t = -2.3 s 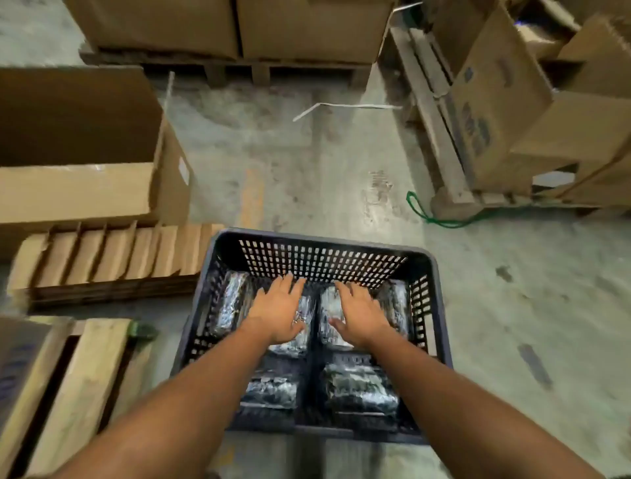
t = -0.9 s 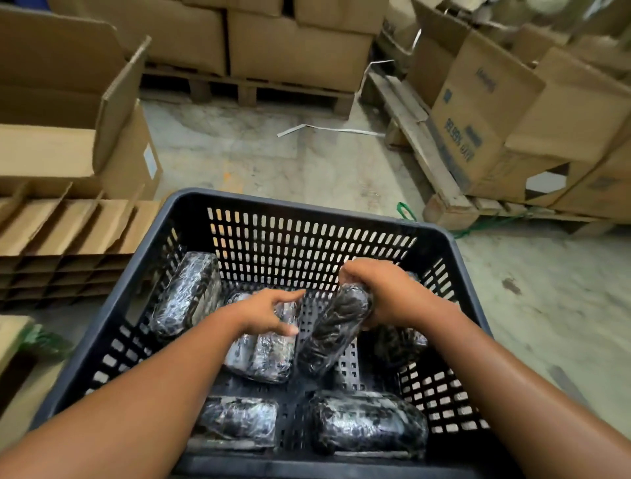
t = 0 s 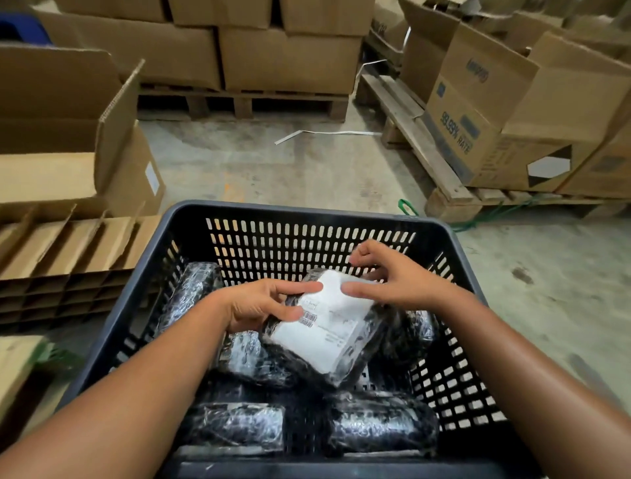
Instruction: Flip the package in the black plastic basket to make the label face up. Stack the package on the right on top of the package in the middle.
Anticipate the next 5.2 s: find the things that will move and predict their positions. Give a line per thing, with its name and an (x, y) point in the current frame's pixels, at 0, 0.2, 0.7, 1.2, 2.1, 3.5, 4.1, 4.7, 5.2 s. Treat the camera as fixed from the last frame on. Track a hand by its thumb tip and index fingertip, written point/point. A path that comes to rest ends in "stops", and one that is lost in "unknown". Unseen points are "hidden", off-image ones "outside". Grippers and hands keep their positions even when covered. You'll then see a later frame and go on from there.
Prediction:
black plastic-wrapped package with white label: (325, 326) (337, 334) (328, 287) (321, 291) (342, 326) (346, 356) stops
black plastic-wrapped package with white label: (411, 332) (411, 332) (411, 332) (411, 332) (411, 332) (382, 281) (360, 278) (347, 313) (350, 317)
left hand: (304, 319)/(322, 290) (310, 311)/(317, 292) (302, 297)/(311, 273) (300, 305)/(308, 262) (324, 371)/(325, 301) (377, 328)/(370, 245) (326, 268)/(325, 225) (343, 351)/(318, 278) (334, 355)/(339, 294)
right hand: (342, 292)/(345, 262) (348, 310)/(333, 251) (351, 285)/(367, 264) (344, 300)/(353, 259) (365, 369)/(356, 301) (400, 233)/(398, 243) (380, 312)/(383, 238) (371, 360)/(369, 278) (394, 388)/(377, 326)

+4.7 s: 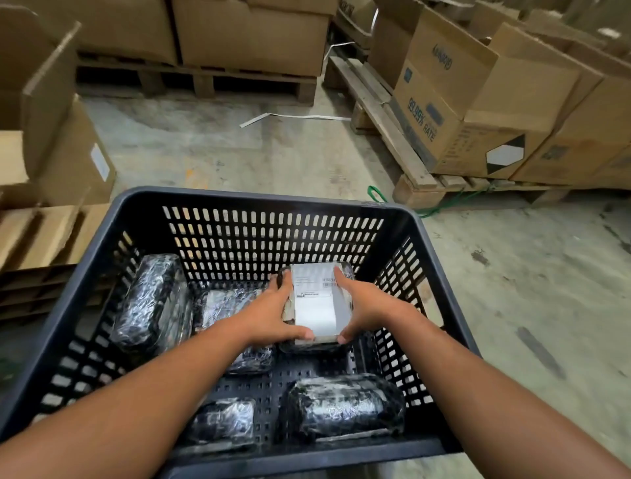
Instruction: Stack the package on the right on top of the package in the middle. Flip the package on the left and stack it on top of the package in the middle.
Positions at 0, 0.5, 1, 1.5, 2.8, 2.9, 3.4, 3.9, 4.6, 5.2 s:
black plastic-wrapped package with white label: (317, 301) (320, 306) (317, 335) stops
black plastic-wrapped package with white label: (345, 407) (345, 407) (334, 368) (340, 321) (324, 281) stops
black plastic-wrapped package with white label: (233, 324) (233, 324) (233, 324) (233, 324) (233, 324) (233, 324) (233, 324) (233, 324) (215, 311) (219, 287)
black plastic-wrapped package with white label: (154, 304) (154, 304) (154, 304) (154, 304) (154, 304) (154, 304) (154, 304) (154, 304) (136, 328) (141, 330)
left hand: (314, 339)/(288, 266) (305, 343)/(310, 282) (296, 336)/(318, 295) (321, 309)/(336, 264) (312, 328)/(299, 244) (312, 329)/(296, 245) (302, 300)/(290, 223) (202, 315)/(204, 251) (163, 344)/(180, 272) (172, 334)/(191, 255)
right hand: (342, 346)/(340, 265) (364, 372)/(348, 312) (366, 384)/(335, 328) (365, 312)/(350, 278) (340, 326)/(347, 246) (341, 325)/(347, 245) (330, 303)/(338, 236) (223, 353)/(216, 296) (241, 336)/(198, 317) (235, 293)/(216, 264)

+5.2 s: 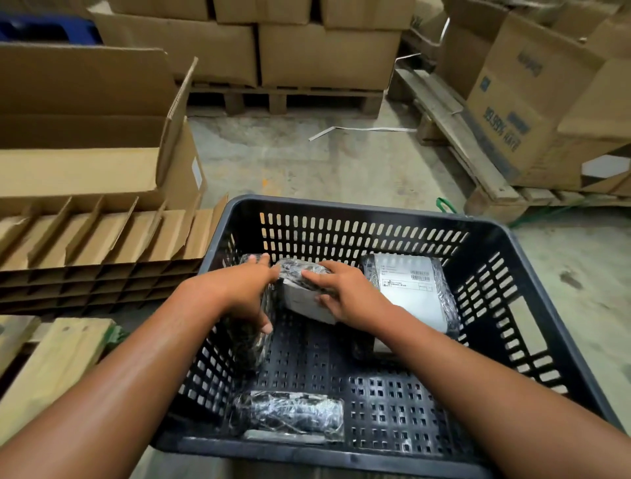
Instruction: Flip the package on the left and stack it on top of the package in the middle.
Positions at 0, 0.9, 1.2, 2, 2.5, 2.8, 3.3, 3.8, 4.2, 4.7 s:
black plastic-wrapped package with white label: (308, 289) (364, 259) (337, 253) (315, 323) (331, 316) stops
black plastic-wrapped package with white label: (252, 321) (277, 289) (277, 289) (277, 289) (277, 289) (277, 289) (277, 289) (277, 289) (252, 314) (270, 298)
left hand: (266, 329)/(281, 258) (325, 256)/(339, 187) (297, 256)/(306, 205) (292, 351)/(292, 281) (281, 350)/(296, 284) (285, 363)/(295, 306) (294, 359)/(295, 318) (290, 281)/(300, 256) (258, 286)/(278, 261) (270, 283)/(289, 261)
right hand: (318, 296)/(302, 268) (381, 230)/(372, 212) (345, 300)/(349, 204) (331, 364)/(324, 273) (325, 363)/(336, 299) (329, 368)/(337, 303) (344, 344)/(346, 316) (334, 330)/(344, 311) (253, 380)/(263, 315) (278, 335)/(284, 286)

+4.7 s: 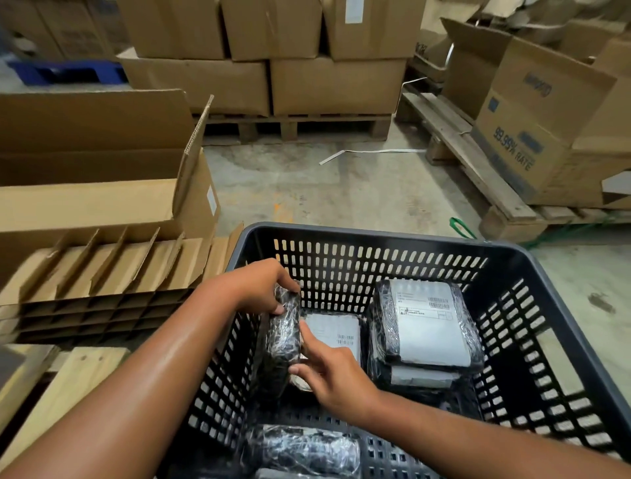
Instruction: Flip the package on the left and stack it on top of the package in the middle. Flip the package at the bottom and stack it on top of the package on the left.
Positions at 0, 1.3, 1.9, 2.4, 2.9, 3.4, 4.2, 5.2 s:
black plastic-wrapped package with white label: (279, 341) (342, 293) (332, 300) (330, 329) (337, 329) (333, 329) stops
black plastic-wrapped package with white label: (304, 452) (304, 452) (304, 452) (304, 452) (304, 452) (304, 452) (304, 452) (312, 417)
left hand: (281, 311)/(301, 288) (331, 290)/(315, 230) (310, 356)/(307, 242) (305, 363)/(308, 278) (318, 402)/(313, 293) (318, 393)/(309, 290) (304, 393)/(315, 305) (285, 407)/(304, 350)
right hand: (290, 367)/(295, 314) (355, 263)/(368, 236) (341, 357)/(357, 242) (346, 375)/(342, 290) (345, 386)/(352, 296) (346, 385)/(352, 298) (347, 384)/(338, 308) (346, 410)/(324, 360)

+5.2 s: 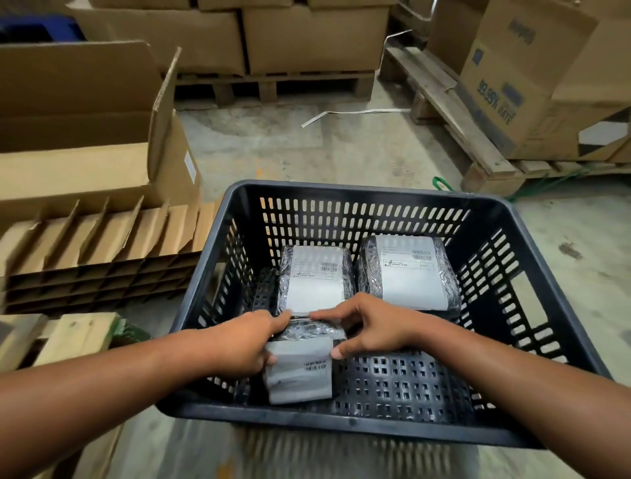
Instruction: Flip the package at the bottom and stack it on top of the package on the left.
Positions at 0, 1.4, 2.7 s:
black plastic-wrapped package with white label: (301, 360) (330, 260) (323, 267)
left hand: (275, 354)/(292, 304) (314, 323)/(302, 203) (307, 308)/(292, 223)
right hand: (332, 352)/(310, 311) (345, 310)/(363, 217) (331, 305)/(354, 232)

